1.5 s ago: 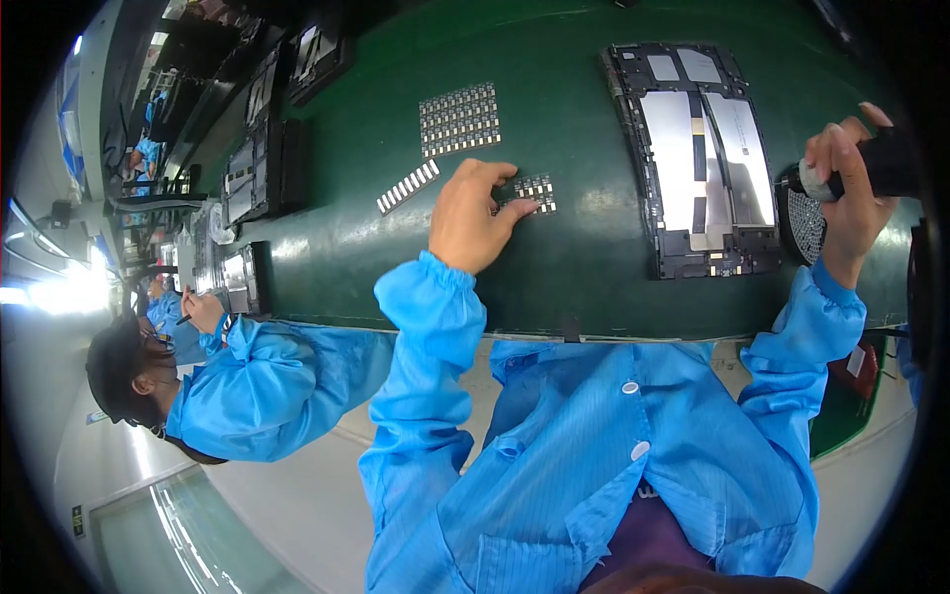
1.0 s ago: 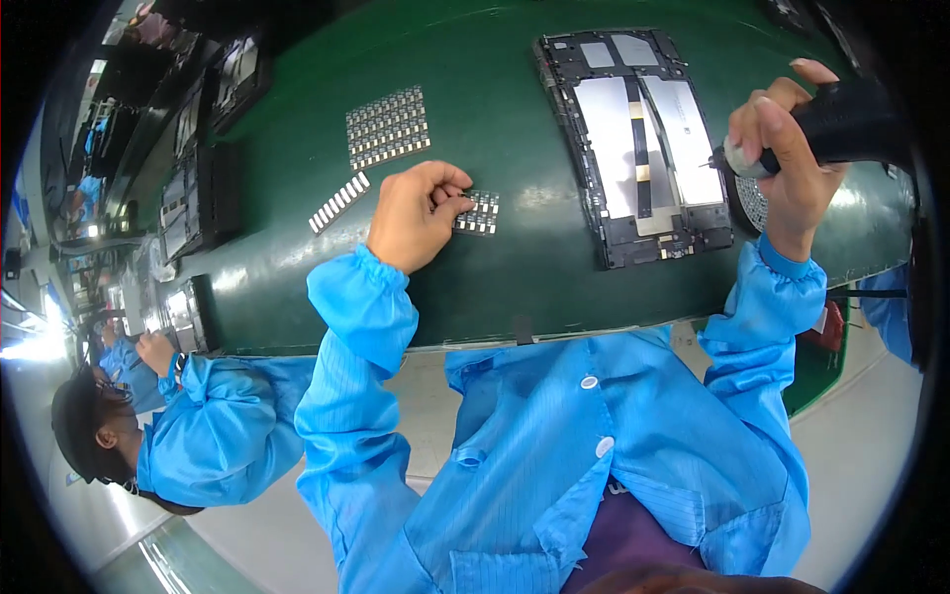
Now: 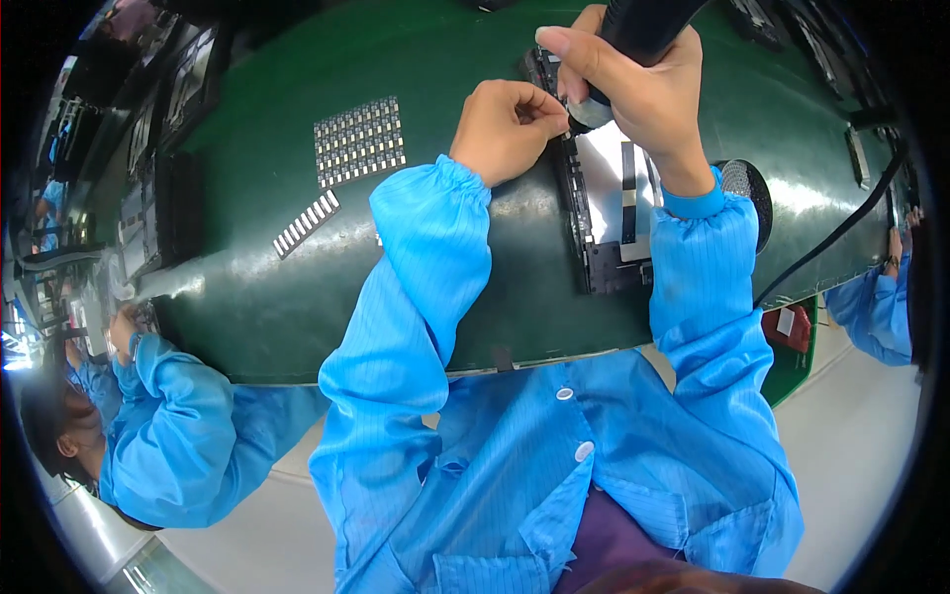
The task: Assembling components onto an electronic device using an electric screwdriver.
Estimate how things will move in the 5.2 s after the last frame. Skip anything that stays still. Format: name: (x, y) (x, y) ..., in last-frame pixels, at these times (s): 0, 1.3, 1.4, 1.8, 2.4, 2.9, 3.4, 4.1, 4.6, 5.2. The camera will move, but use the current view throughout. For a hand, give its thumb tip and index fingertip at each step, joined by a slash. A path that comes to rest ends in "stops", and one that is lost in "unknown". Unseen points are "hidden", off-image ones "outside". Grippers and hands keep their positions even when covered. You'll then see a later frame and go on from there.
black electric screwdriver: (631, 37) (602, 84) (601, 78) (630, 28) (840, 165) (810, 161) (804, 156) (813, 152) (802, 131) (637, 36)
open tablet chassis: (609, 178) (609, 178) (609, 178) (609, 178) (633, 210) (619, 220) (607, 219) (626, 232) (626, 232) (622, 218)
left hand: (560, 125)/(556, 119) (560, 125)/(528, 96) (558, 124)/(526, 95) (550, 123)/(514, 58) (572, 141)/(545, 72) (548, 119)/(527, 91) (545, 121)/(526, 89) (646, 190)/(645, 166) (646, 193)/(641, 174) (617, 327)/(622, 277)
right hand: (604, 76)/outside (547, 29)/outside (545, 28)/outside (538, 46)/(561, 19) (809, 138)/(824, 128) (781, 134)/(796, 126) (773, 134)/(787, 123) (759, 115)/(781, 92) (724, 118)/(752, 73) (556, 51)/(581, 13)

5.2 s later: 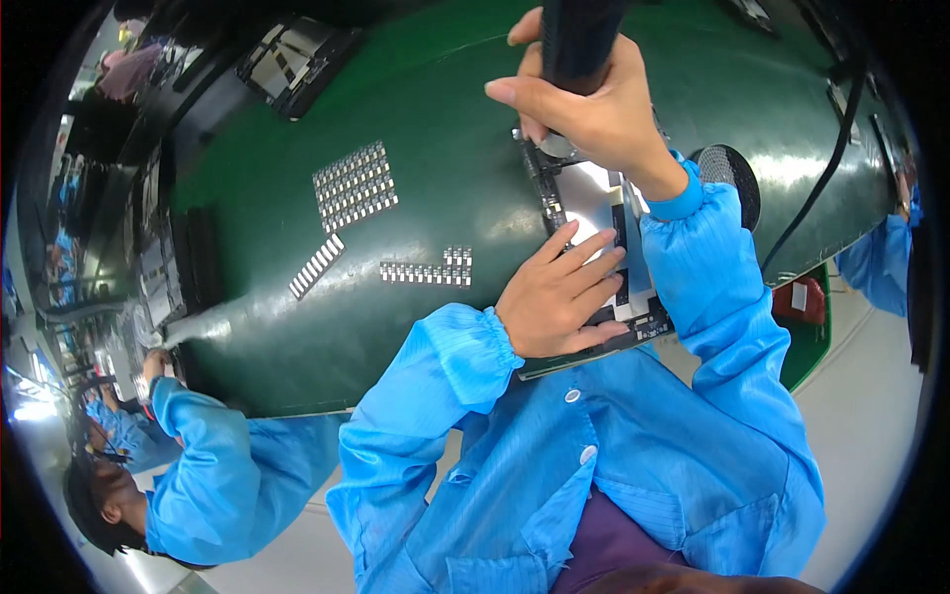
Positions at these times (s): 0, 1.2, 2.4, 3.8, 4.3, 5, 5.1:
black electric screwdriver: (576, 52) (605, 72) (661, 126) (787, 132) (778, 126) (810, 152) (803, 143)
open tablet chassis: (609, 223) (608, 233) outside outside outside hidden hidden
open tablet chassis: hidden hidden (258, 87) (572, 202) (589, 202) stops
left hand: (616, 328)/(613, 279) (627, 355)/(634, 311) (272, 132)/(265, 101) (569, 283)/(565, 229) (609, 317)/(623, 261) (492, 283)/(490, 247) (446, 260)/(445, 240)
right hand: (504, 84)/(523, 41) (504, 141)/(515, 90) (597, 176)/(605, 114) (747, 114)/(770, 101) (729, 116)/(749, 94) (757, 122)/(771, 102) (752, 119)/(768, 100)

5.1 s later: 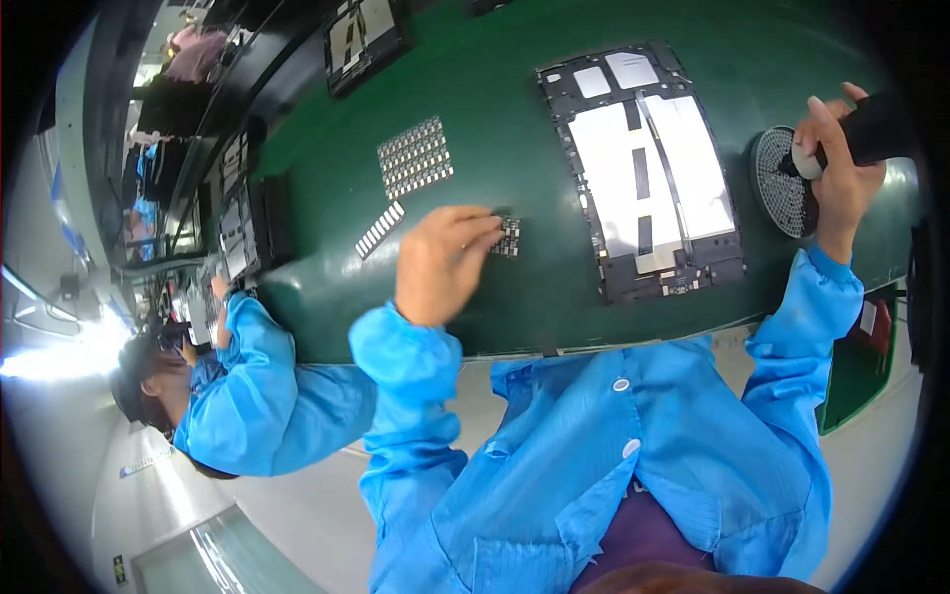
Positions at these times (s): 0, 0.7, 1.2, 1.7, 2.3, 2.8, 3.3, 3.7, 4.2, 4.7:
black electric screwdriver: (868, 134) (875, 140) (864, 144) (862, 139) (717, 45) (570, 40) (563, 44) (565, 52) (883, 140) (835, 114)
left hand: (493, 238)/(493, 218) (493, 248)/(478, 217) (502, 258)/(492, 230) (493, 235)/(489, 224) (571, 142)/(565, 136) (576, 143)/(557, 127) (568, 144)/(555, 131) (569, 141)/(554, 132) (556, 148)/(535, 138) (540, 147)/(526, 137)
right hand: (812, 100)/(828, 78) (819, 104)/(835, 72) (809, 111)/(824, 75) (803, 109)/(818, 70) (607, 79)/outside (498, 77)/(515, 24) (496, 81)/(511, 27) (495, 101)/(500, 53) (826, 107)/(840, 88) (785, 96)/(805, 73)

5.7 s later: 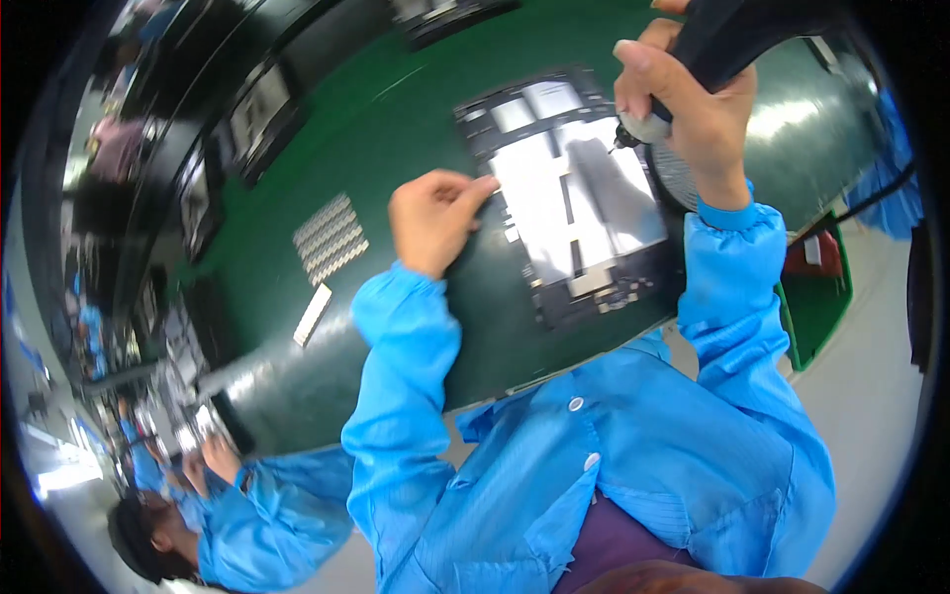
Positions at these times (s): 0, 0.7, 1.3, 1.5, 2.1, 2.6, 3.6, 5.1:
black electric screwdriver: (712, 52) (482, 58) (474, 80) (583, 64) (776, 296) (587, 99) (578, 89) (724, 46)
open tablet chassis: (572, 200) (574, 195) (576, 198) (578, 201) (566, 193) (252, 148) (353, 39) (353, 39)
open tablet chassis: (261, 116) (261, 116) (261, 116) (261, 116) (261, 116) (261, 116) (217, 172) (542, 197)
left hand: (490, 179)/(476, 190) (605, 319)/(601, 269) (598, 320)/(599, 274) (590, 334)/(588, 288) (536, 279)/(519, 249) (245, 183)/(250, 182) (224, 228)/(218, 203) (593, 312)/(588, 273)
right hand: (629, 49)/outside (421, 94)/(437, 45) (412, 119)/(429, 70) (502, 78)/(523, 14) (722, 366)/(689, 274) (517, 187)/(499, 110) (514, 156)/(532, 85) (652, 57)/(663, 20)

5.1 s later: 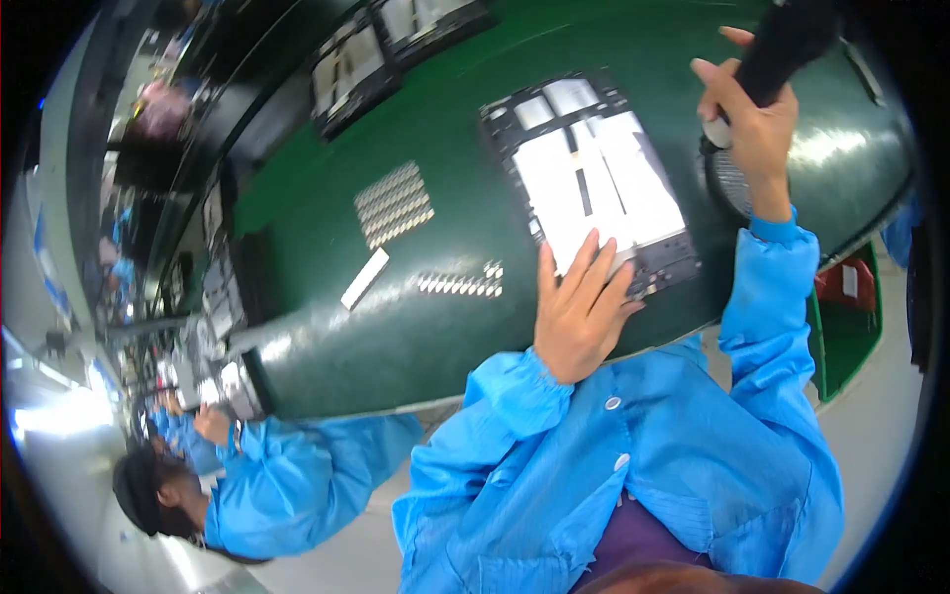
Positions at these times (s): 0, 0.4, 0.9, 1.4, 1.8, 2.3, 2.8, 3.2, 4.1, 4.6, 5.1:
black electric screwdriver: (772, 62) (791, 66) (714, 65) (752, 80) (730, 71) (729, 71) (740, 47) (590, 64) (483, 83) (490, 92) (765, 65)
L-shaped strip of small circuit boards: (462, 282) (478, 275) (474, 278) (469, 282) (496, 231) hidden hidden hidden (462, 266) stops
left hand: (627, 308)/(627, 269) (493, 285)/(482, 255) (466, 279)/(462, 261) (496, 261)/(495, 256) (491, 214)/(484, 196) (468, 205)/(478, 192) (505, 175)/(502, 172) (520, 168)/(509, 164) (511, 171)/(502, 160) (515, 167)/(504, 160) (504, 176)/(485, 166)
right hand: (704, 66)/(716, 31) (715, 69)/(732, 42) (653, 79)/(671, 34) (694, 73)/(712, 45) (673, 76)/(693, 50) (668, 76)/(686, 51) (706, 63)/outside (553, 47)/(553, 98) (428, 118)/(439, 74) (437, 136)/(441, 92) (704, 54)/(727, 30)

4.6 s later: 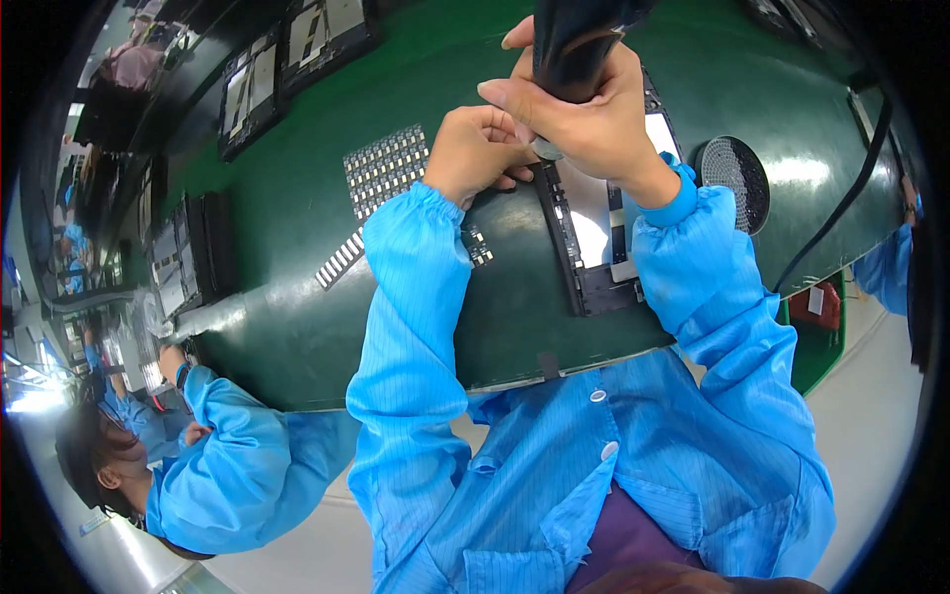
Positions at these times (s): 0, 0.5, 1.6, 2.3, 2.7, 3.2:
black electric screwdriver: (572, 59) (811, 109) (801, 103) (622, 76) (617, 83) (721, 40)
open tablet chassis: (601, 200) (601, 200) (629, 219) (638, 231) (636, 233) (623, 203)
left hand: (540, 148)/(526, 139) (527, 155)/(505, 141) (536, 128)/(526, 112) (550, 138)/(533, 121) (539, 134)/(531, 115) (636, 343)/(649, 302)
right hand: (496, 93)/(512, 45) (763, 84)/(783, 70) (741, 69)/(767, 35) (534, 119)/(546, 57) (521, 142)/(532, 87) (616, 49)/outside

